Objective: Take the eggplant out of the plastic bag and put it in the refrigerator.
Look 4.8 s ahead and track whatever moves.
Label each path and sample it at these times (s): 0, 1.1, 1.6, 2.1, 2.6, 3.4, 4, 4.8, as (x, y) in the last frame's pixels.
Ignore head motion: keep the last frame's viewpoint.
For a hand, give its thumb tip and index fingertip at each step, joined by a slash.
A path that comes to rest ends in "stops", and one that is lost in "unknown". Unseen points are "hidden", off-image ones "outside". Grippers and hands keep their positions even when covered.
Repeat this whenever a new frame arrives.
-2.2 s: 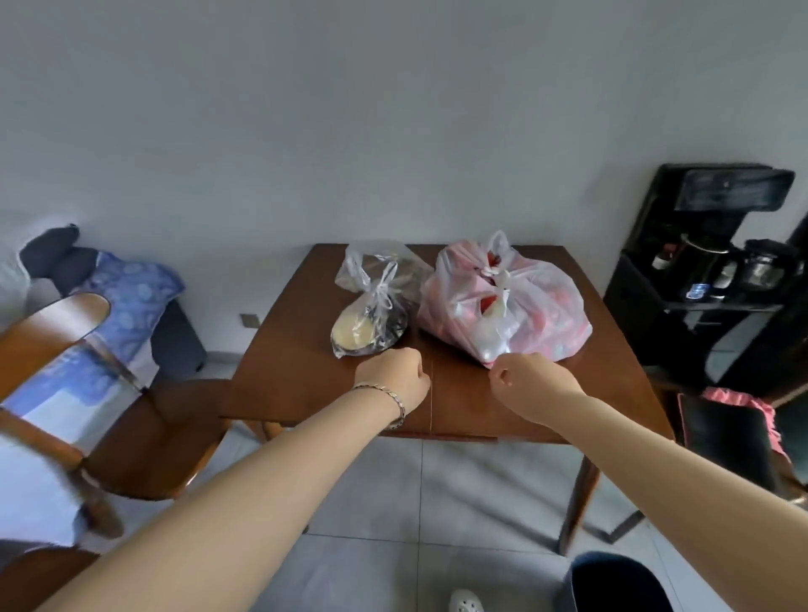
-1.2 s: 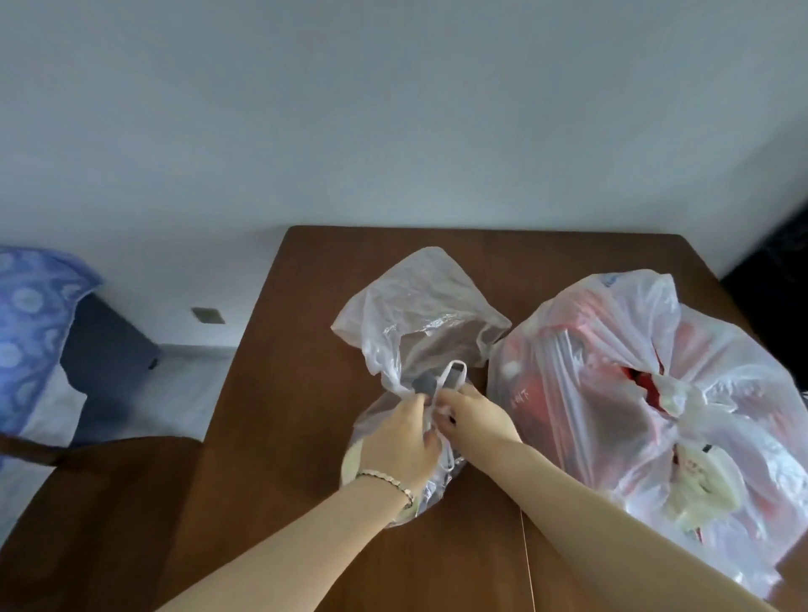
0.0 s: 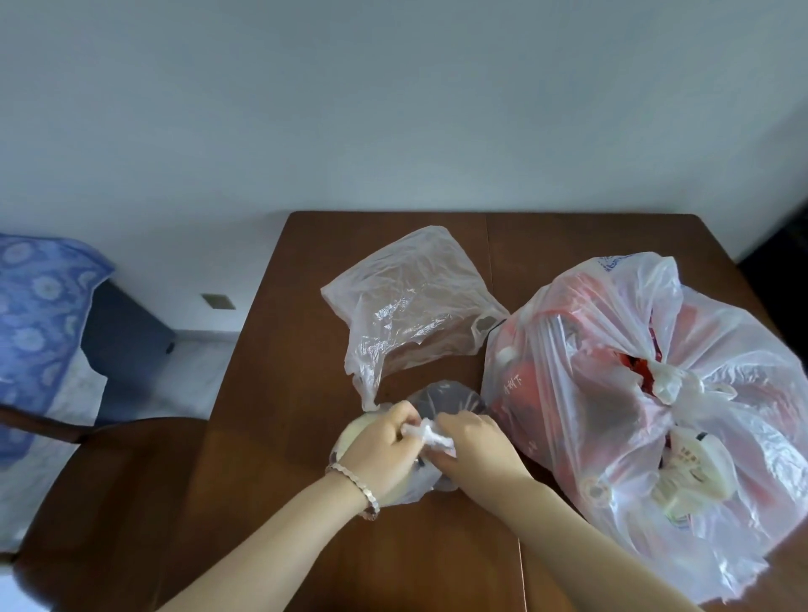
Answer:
small clear plastic bag with handles: (417, 444) (404, 459) (398, 451) (413, 480) stops
whole round eggplant: (447, 410) (447, 410) (447, 410) (455, 431) (448, 433) (495, 433) (485, 411) (635, 371)
half eggplant in cling film: (359, 442) (359, 442) (359, 442) (375, 449) (376, 449) (383, 446) (402, 442) (478, 345)
left hand: (422, 420)/(428, 433) (348, 554)/(344, 537) (363, 499)/(336, 503) (370, 460)/(367, 382) (364, 454)/(373, 379) (407, 469)/(367, 447) (429, 460)/(406, 396) (482, 309)/(525, 302)
right hand: (428, 447)/(433, 446) (434, 485)/(400, 473) (468, 427)/(438, 387) (430, 504)/(423, 453) (435, 473)/(412, 400) (493, 419)/(496, 391) (490, 392)/(505, 378) (685, 396)/(671, 340)

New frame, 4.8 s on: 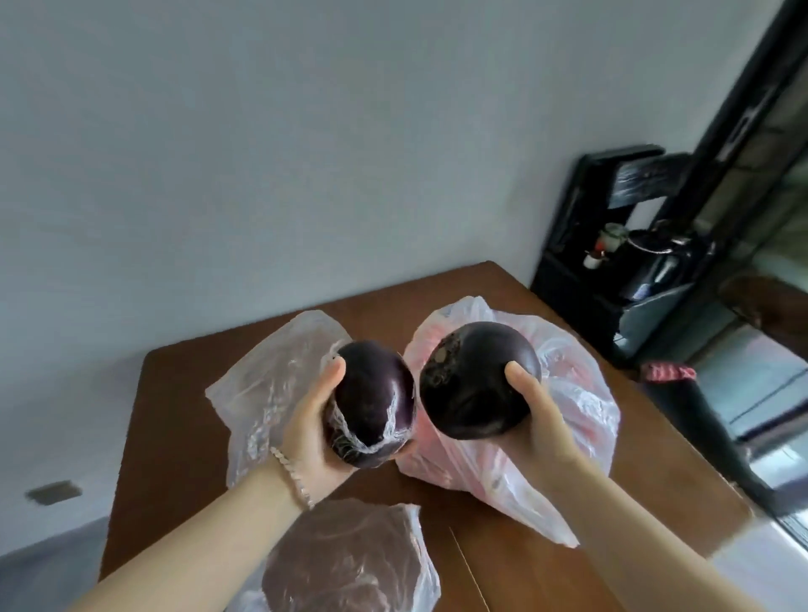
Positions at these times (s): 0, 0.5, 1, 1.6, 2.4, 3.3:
whole round eggplant: (478, 380) outside hidden hidden hidden hidden
half eggplant in cling film: (370, 403) outside hidden hidden hidden hidden
left hand: (359, 372)/(390, 359) outside unknown
right hand: (491, 381)/(486, 351) outside unknown

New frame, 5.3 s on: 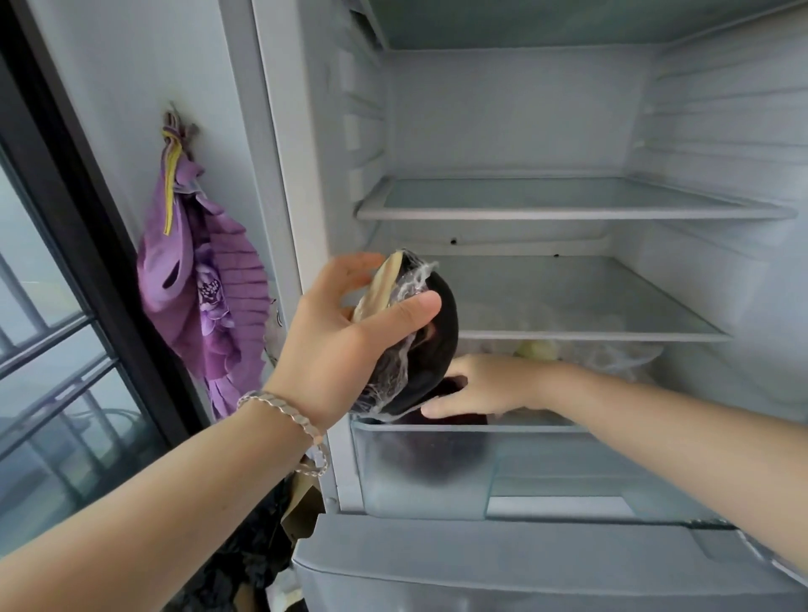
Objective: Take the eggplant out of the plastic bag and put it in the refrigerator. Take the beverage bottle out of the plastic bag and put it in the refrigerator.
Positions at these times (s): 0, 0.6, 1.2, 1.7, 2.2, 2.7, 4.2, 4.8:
whole round eggplant: (436, 435) (451, 437) (452, 433) (446, 429) (448, 427) (402, 412) (402, 412) hidden
half eggplant in cling film: (404, 336) (559, 317) (540, 386) (536, 401) (544, 413) (561, 413) hidden hidden
clear crisper drawer: (543, 469) (543, 469) (543, 469) (543, 469) (543, 469) (568, 467) (575, 389) hidden
left hand: (458, 294)/(399, 249) (484, 246)/(512, 272) (470, 467)/(462, 404) (463, 457)/(460, 390) (484, 457)/(461, 393) (543, 470)/(518, 375) (399, 401)/(397, 400) unknown
right hand: (410, 417)/(405, 391) (549, 301)/(516, 264) (536, 421)/(493, 350) (515, 421)/(496, 369) (541, 412)/(556, 411) (575, 411)/(600, 373) (466, 422)/(463, 418) unknown

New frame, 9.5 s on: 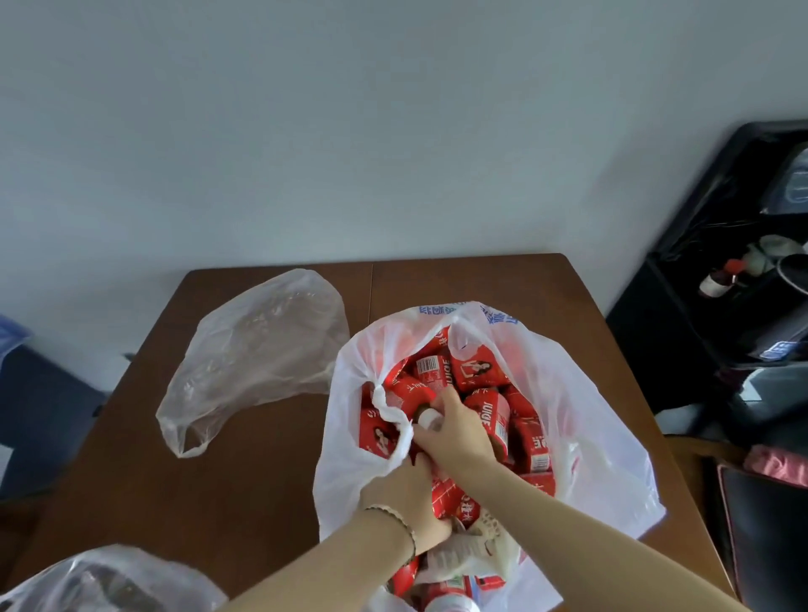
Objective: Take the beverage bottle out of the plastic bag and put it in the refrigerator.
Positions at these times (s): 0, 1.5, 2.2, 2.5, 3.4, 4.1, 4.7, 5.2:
red juice bottle: (489, 419) hidden (481, 459) (479, 450) outside hidden hidden hidden
red juice bottle: (436, 490) (529, 453) (596, 417) (597, 426) outside hidden hidden hidden
red juice bottle: (410, 399) (633, 565) (686, 513) (676, 530) hidden hidden hidden hidden
left hand: (449, 507)/(427, 452) (468, 403)/(461, 406) (511, 411)/(460, 405) (516, 413)/(481, 438) outside unknown
right hand: (413, 422)/(432, 409) (553, 470)/(550, 430) (596, 435)/(582, 399) (597, 450)/(593, 418) outside unknown

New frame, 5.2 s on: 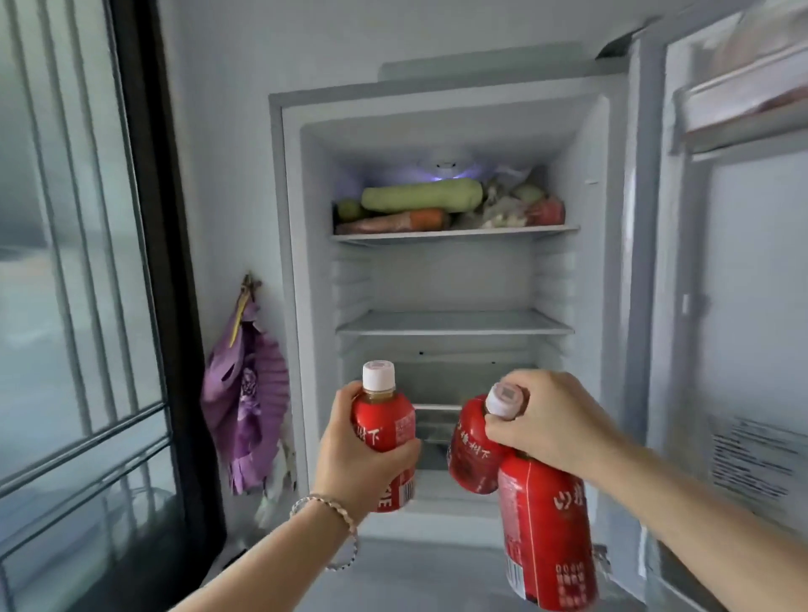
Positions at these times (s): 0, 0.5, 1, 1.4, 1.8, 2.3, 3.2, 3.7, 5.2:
red juice bottle: (384, 442) (379, 389) (368, 364) (369, 368) (369, 368) (369, 368) (369, 359) (381, 357) (384, 351)
red juice bottle: (481, 442) (424, 372) (410, 367) (410, 366) (415, 373) (415, 371) (400, 357) (408, 359) (410, 354)
red juice bottle: (545, 526) (453, 411) (436, 404) (437, 403) (463, 367) (459, 375) (435, 360) stops
left hand: (420, 446)/(384, 389) (399, 381)/(372, 353) (401, 376)/(386, 344) (431, 389)/(417, 349) (430, 378)/(415, 344) (431, 376)/(410, 340) (400, 373)/(391, 357) (400, 366)/(398, 356) (392, 373)/(387, 372)
right hand: (481, 423)/(490, 411) (428, 360)/(441, 361) (412, 354)/(422, 357) (410, 355)/(417, 353) (463, 322)/(461, 317) (444, 356)/(468, 339) (408, 373)/(461, 350) (421, 374)/(432, 361) (418, 373)/(420, 377)

